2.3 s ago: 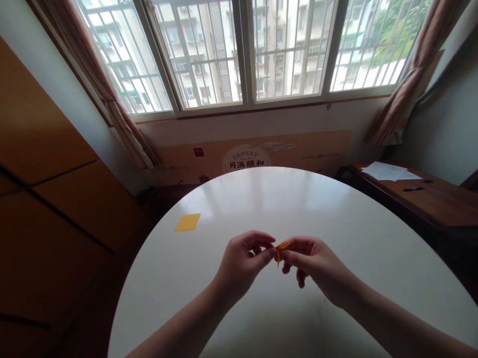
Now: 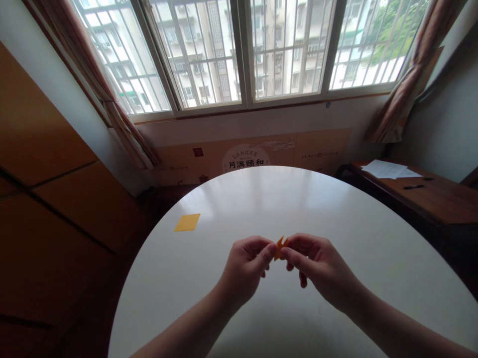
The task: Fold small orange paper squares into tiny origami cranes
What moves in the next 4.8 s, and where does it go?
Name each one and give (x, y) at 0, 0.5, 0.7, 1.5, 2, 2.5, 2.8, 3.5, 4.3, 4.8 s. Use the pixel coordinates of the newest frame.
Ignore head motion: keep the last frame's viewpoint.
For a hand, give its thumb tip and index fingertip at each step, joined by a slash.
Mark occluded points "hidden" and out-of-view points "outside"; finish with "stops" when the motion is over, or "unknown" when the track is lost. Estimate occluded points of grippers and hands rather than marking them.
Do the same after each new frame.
left hand: (280, 245)/(280, 259) (280, 246)/(280, 256) (278, 244)/(279, 252) (283, 252)/(280, 257) (281, 252)/(279, 256) (272, 246)/(274, 249) (275, 249)/(277, 251) (277, 254)/(275, 255) (279, 249)/(280, 255) (260, 229)/(257, 237)
right hand: (279, 250)/(276, 255) (279, 250)/(278, 256) (277, 253)/(275, 253) (280, 253)/(281, 258) (280, 249)/(280, 254) (277, 251)/(282, 257) (274, 256)/(283, 259) (271, 258)/(272, 259) (273, 259)/(276, 261) (274, 257)/(278, 265)

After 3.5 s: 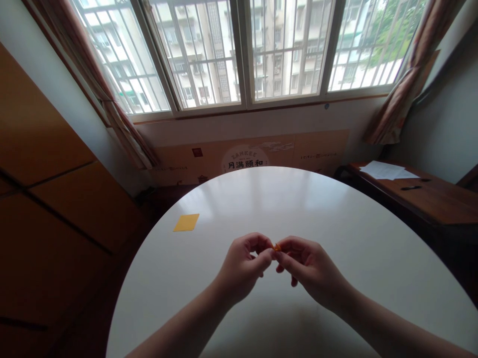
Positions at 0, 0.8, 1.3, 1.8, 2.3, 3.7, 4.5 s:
tiny orange origami crane: (276, 249) (279, 249) (277, 253) (276, 255) (272, 266) (276, 272) (277, 247)
left hand: (276, 254)/(273, 255) (278, 249)/(278, 254) (259, 229)/(256, 237) (274, 253)/(271, 257) (263, 273)/(270, 272) (262, 277)/(267, 278) (275, 249)/(275, 253)
right hand: (270, 258)/(271, 258) (271, 259)/(274, 261) (273, 257)/(276, 265) (273, 261)/(273, 264) (279, 271)/(276, 273) (283, 277)/(282, 283) (277, 253)/(277, 256)

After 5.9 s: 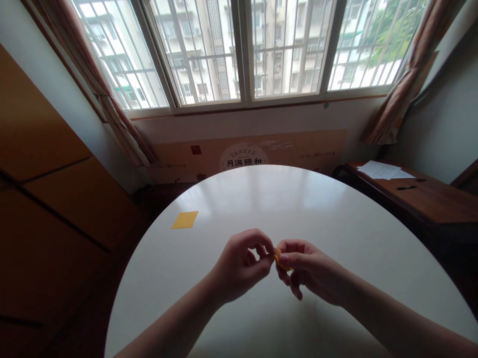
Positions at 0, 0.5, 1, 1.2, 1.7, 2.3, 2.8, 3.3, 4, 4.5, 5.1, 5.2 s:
tiny orange origami crane: (277, 256) (280, 253) (280, 252) (279, 252) (279, 253) (286, 249) (282, 242) (278, 241) (277, 239) (274, 247) (280, 253) (278, 255)
left hand: (270, 262)/(273, 259) (269, 257)/(275, 262) (272, 259)/(278, 261) (270, 257)/(275, 260) (271, 261)/(276, 263) (273, 263)/(279, 266) (273, 245)/(276, 247) (279, 245)/(275, 250) (267, 234)/(267, 240) (270, 240)/(267, 245) (275, 245)/(273, 251) (272, 244)/(272, 245)
right hand: (278, 260)/(280, 266) (276, 258)/(276, 259) (278, 256)/(276, 257) (279, 255)/(276, 256) (275, 257)/(275, 259) (280, 253)/(281, 260) (281, 244)/(278, 245) (278, 244)/(273, 247) (278, 242)/(275, 246) (278, 242)/(272, 250) (278, 246)/(274, 253) (277, 251)/(274, 250)

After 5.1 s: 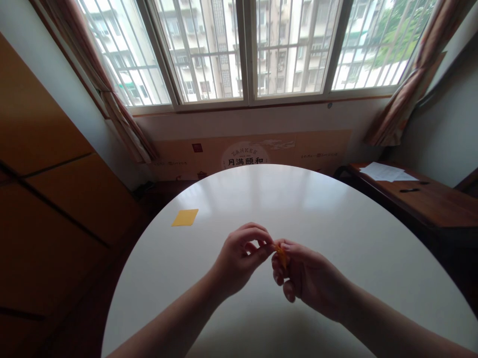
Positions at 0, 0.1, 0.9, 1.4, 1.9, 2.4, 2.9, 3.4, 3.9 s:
tiny orange origami crane: (281, 254) (279, 256) (277, 251) (277, 253) (274, 256) (277, 259) (282, 254) (284, 251) (287, 241)
left hand: (276, 245)/(274, 252) (273, 244)/(273, 246) (276, 249)/(273, 254) (276, 248)/(273, 254) (264, 257)/(268, 259) (268, 260)/(272, 268) (271, 260)/(278, 262) (273, 259)/(280, 262) (275, 245)/(278, 246)
right hand: (280, 247)/(275, 253) (278, 251)/(274, 251) (275, 256)/(281, 256) (276, 256)/(283, 258) (273, 260)/(275, 256) (272, 264)/(273, 266) (276, 260)/(275, 259) (278, 260)/(278, 261) (284, 244)/(281, 248)

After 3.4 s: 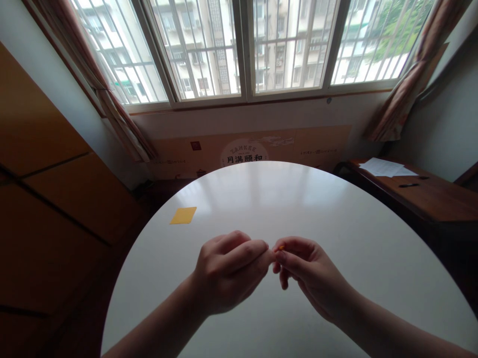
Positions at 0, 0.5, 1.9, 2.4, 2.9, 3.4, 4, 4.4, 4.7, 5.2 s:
tiny orange origami crane: (279, 248) (282, 238) (272, 237) (270, 248) (270, 251) (272, 247) (275, 239) stops
left hand: (268, 256)/(275, 258) (270, 241)/(274, 243) (267, 235)/(267, 238) (265, 242)/(266, 249) (262, 249)/(269, 253) (263, 244)/(268, 248) (271, 242)/(266, 238) (281, 243)/(279, 248) (282, 244)/(279, 249) (278, 243)/(276, 250)
right hand: (273, 256)/(273, 257) (279, 241)/(277, 245) (271, 243)/(272, 252) (269, 248)/(268, 245) (270, 248)/(272, 250) (276, 245)/(277, 249) (282, 240)/(283, 244) (282, 244)/(282, 248) (280, 246)/(280, 246) (281, 230)/(277, 244)

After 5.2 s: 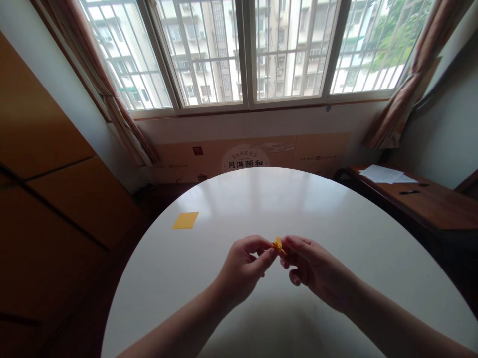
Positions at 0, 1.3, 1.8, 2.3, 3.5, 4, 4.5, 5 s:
tiny orange origami crane: (279, 246) (279, 249) (279, 249) (280, 247) (278, 245) (279, 246) (279, 245) (271, 236)
left hand: (282, 249)/(279, 257) (281, 253)/(279, 264) (280, 253)/(276, 263) (280, 251)/(276, 262) (280, 250)/(275, 262) (279, 251)/(276, 262) (280, 251)/(276, 262) (271, 242)/(271, 253)
right hand: (284, 237)/(280, 251) (277, 248)/(280, 254) (280, 244)/(284, 253) (283, 241)/(288, 253) (281, 237)/(282, 249) (283, 237)/(286, 251) (283, 237)/(284, 248) (278, 244)/(278, 243)

